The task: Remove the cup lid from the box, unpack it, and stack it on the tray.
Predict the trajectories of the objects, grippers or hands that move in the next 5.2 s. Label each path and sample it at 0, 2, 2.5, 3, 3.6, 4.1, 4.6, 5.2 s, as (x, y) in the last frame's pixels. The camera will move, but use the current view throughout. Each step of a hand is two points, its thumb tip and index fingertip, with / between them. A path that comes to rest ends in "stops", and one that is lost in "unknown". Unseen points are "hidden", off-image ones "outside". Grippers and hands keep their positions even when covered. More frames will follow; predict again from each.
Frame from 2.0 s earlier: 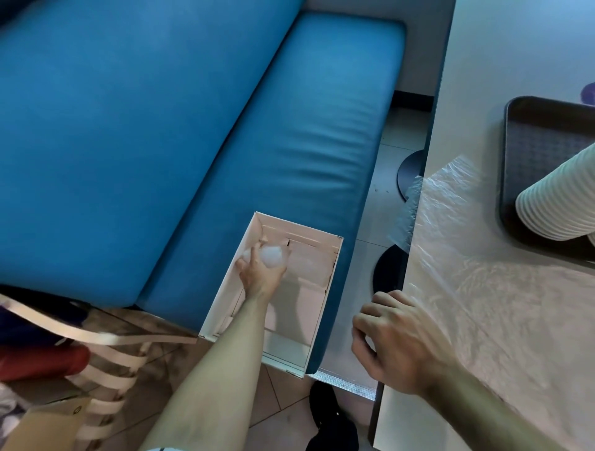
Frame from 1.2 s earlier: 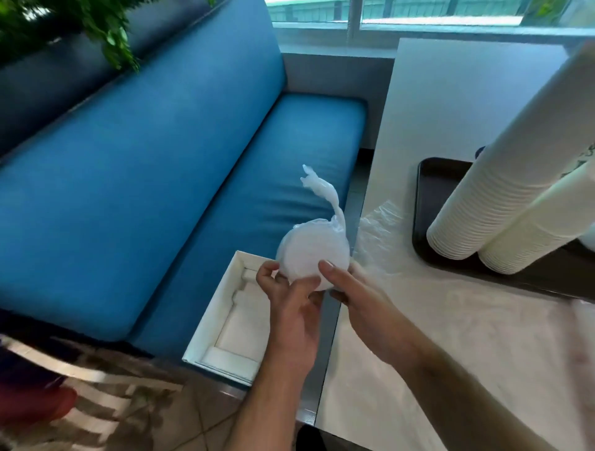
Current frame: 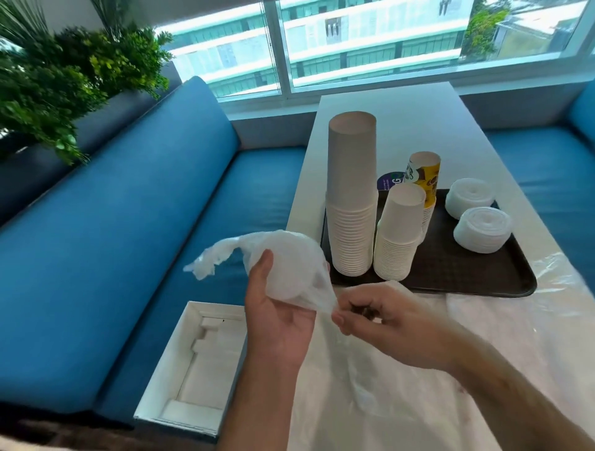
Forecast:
white cup lids in a clear plastic sleeve: (287, 268) (237, 292) (227, 291) (232, 285) (220, 285) (278, 289) (318, 286) (369, 281)
left hand: (276, 252)/(285, 237) (199, 276)/(248, 247) unknown
right hand: (333, 314)/(353, 335) (293, 317)/(290, 289) (281, 316)/(309, 333) (273, 320)/(316, 315) (313, 359)/(331, 378) (292, 295)/(278, 251) (321, 301)/(319, 261) (383, 283)/(380, 241)

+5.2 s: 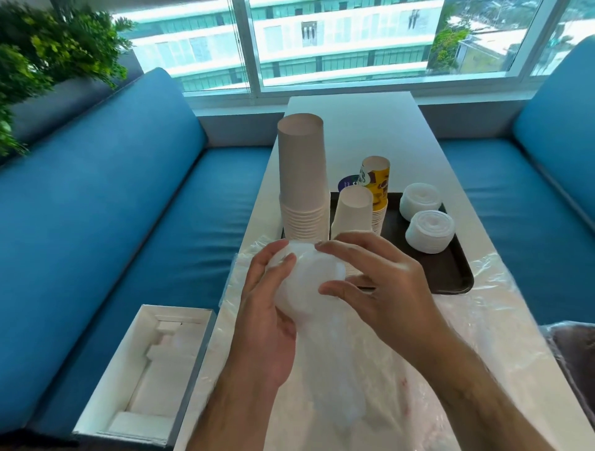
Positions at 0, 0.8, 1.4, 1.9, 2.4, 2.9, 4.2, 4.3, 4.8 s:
white cup lids in a clear plastic sleeve: (310, 280) (300, 269) (298, 274) (290, 278) (282, 277) (292, 273) (342, 295) (332, 296) (311, 292)
paper cup stack with yellow printed top cup: (375, 189) (375, 189) (375, 189) (375, 189) (359, 177) (334, 173) stops
white cup lid: hidden (401, 230) (395, 261) (393, 265) (391, 269) stops
white cup lid: hidden hidden hidden hidden hidden hidden (429, 272) (418, 250) (392, 252)
left hand: (293, 261)/(291, 237) (308, 260)/(283, 232) (307, 268)/(279, 235) (299, 273)/(276, 241) (290, 276)/(266, 242) (313, 270)/(278, 237) (327, 271)/(324, 257) (312, 274)/(314, 258) (289, 274)/(292, 256)
right hand: (323, 282)/(320, 241) (400, 238)/(398, 219) (381, 268)/(387, 261) (350, 258)/(363, 236) (363, 229)/(365, 210) (387, 213)/(374, 202) (404, 272)/(402, 254) (412, 252)/(408, 237) (394, 267)/(393, 265)

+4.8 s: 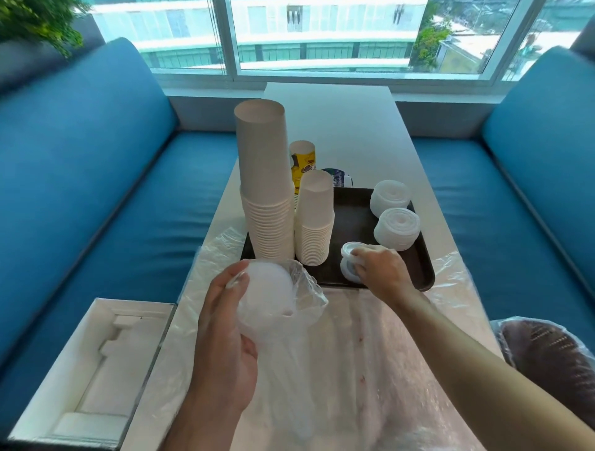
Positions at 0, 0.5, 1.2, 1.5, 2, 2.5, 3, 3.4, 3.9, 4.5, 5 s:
white cup lids in a clear plastic sleeve: (266, 293) (259, 288) (255, 284) (258, 283) (254, 284) (263, 285) (266, 284) (265, 285) (255, 282) stops
white cup lid: (355, 251) (350, 266) (341, 260) (349, 259) (349, 258) (341, 260) (341, 260) (341, 260) (341, 260) (341, 260) hidden
white cup lid: hidden hidden hidden hidden hidden hidden hidden hidden (280, 283) (357, 247) (353, 261)
left hand: (243, 274)/(247, 254) (238, 269)/(243, 250) (232, 264)/(236, 246) (235, 263)/(239, 245) (230, 265)/(236, 246) (243, 266)/(246, 247) (240, 263)/(250, 245) (238, 266)/(246, 246) (245, 268)/(237, 242) (248, 270)/(240, 244) (248, 272)/(240, 248)
right hand: (359, 264)/(358, 262) (345, 278)/(350, 270) (344, 273)/(350, 270) (351, 272)/(357, 272) (352, 274)/(356, 269) (332, 248)/(329, 236) (273, 286)/(274, 251) (273, 290)/(272, 258) (279, 291)/(279, 269) (362, 261)/(354, 248) (349, 279)/(353, 268)

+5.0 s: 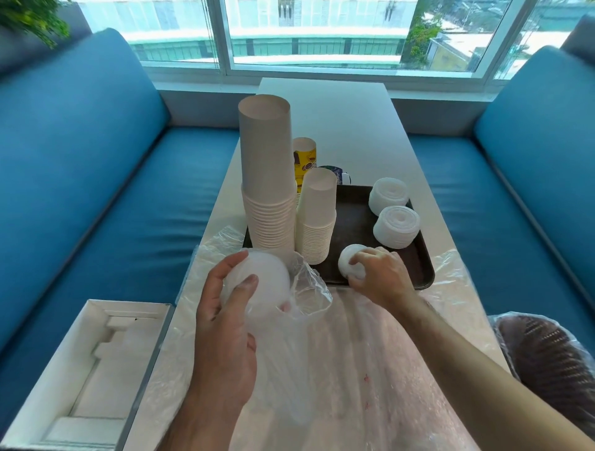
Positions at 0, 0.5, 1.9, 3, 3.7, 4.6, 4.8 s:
white cup lids in a clear plastic sleeve: (258, 284) (270, 288) (253, 290) (261, 288) (262, 289) (251, 286) (253, 287)
white cup lid: hidden hidden (296, 265) (353, 258) stops
white cup lid: hidden hidden hidden hidden hidden (369, 209) (357, 231)
left hand: (254, 273)/(246, 248) (269, 277)/(261, 251) (222, 269)/(236, 255) (235, 268)/(248, 254) (241, 267)/(252, 249) (228, 266)/(236, 248) (234, 268)/(241, 251)
right hand: (350, 277)/(354, 267) (311, 256)/(306, 232) (303, 265)/(295, 256) (347, 266)/(349, 250) (269, 287)/(264, 252) (386, 217)/(381, 205) (368, 238)/(359, 224)

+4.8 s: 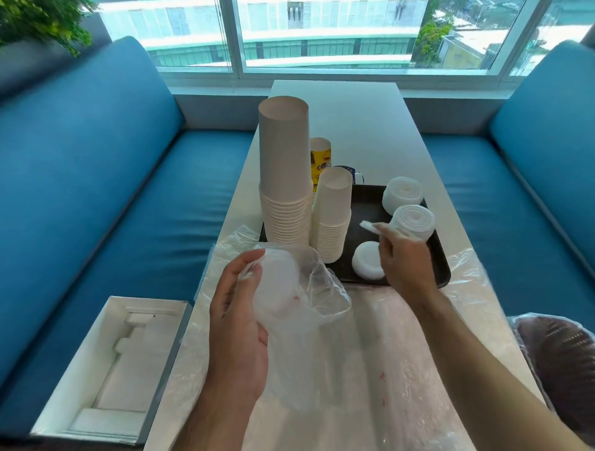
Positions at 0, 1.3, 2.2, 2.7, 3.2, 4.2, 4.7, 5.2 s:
white cup lids in a clear plastic sleeve: (274, 282) (278, 285) (285, 282) (267, 278) (273, 276) (275, 277) (294, 284) (316, 310)
white cup lid: (374, 229) (373, 255) (373, 255) (373, 255) (373, 255) hidden hidden hidden
white cup lid: hidden hidden hidden (309, 277) (380, 232) (370, 253) hidden hidden
left hand: (256, 263)/(262, 247) (261, 266)/(269, 251) (254, 265)/(265, 245) (255, 270)/(252, 245) (260, 266)/(252, 240) (262, 270)/(257, 251) (307, 297)/(287, 261) (332, 327)/(322, 270)
right hand: (383, 236)/(374, 223) (363, 247)/(365, 231) (290, 286)/(295, 254) (313, 279)/(304, 269) (386, 240)/(376, 224) (361, 271)/(366, 247) (323, 254)/(315, 248) (314, 266)/(290, 271)

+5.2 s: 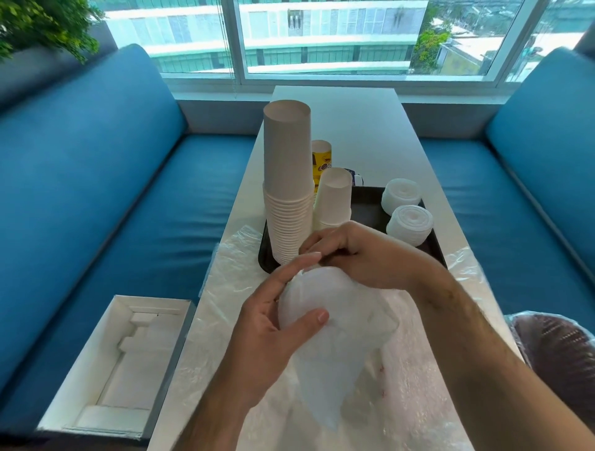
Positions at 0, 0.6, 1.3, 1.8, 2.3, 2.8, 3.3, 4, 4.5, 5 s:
white cup lids in a clear plastic sleeve: (318, 299) (289, 275) (290, 275) (289, 272) (290, 271) (295, 273) (285, 278) (282, 280) (284, 278) (292, 278)
white cup lid: hidden hidden (324, 254) (375, 241) (372, 250) (375, 246) (375, 246) hidden hidden hidden
white cup lid: hidden hidden hidden hidden hidden hidden (305, 281) (372, 246) (372, 247) (377, 245)
left hand: (334, 314)/(324, 260) (310, 273)/(278, 248) (262, 258)/(269, 248) (262, 257)/(266, 249) (265, 255)/(271, 248) (271, 258)/(282, 257) (258, 263)/(266, 256) (263, 267)/(271, 269) (266, 264)/(276, 267) (278, 267)/(284, 270)
right hand: (316, 260)/(293, 264) (316, 260)/(305, 241) (324, 260)/(316, 252) (385, 250)/(376, 237) (368, 268)/(367, 248) (306, 266)/(299, 241) (300, 286)/(298, 268) (371, 263)/(368, 246) (367, 262)/(366, 238) (304, 265)/(299, 243)

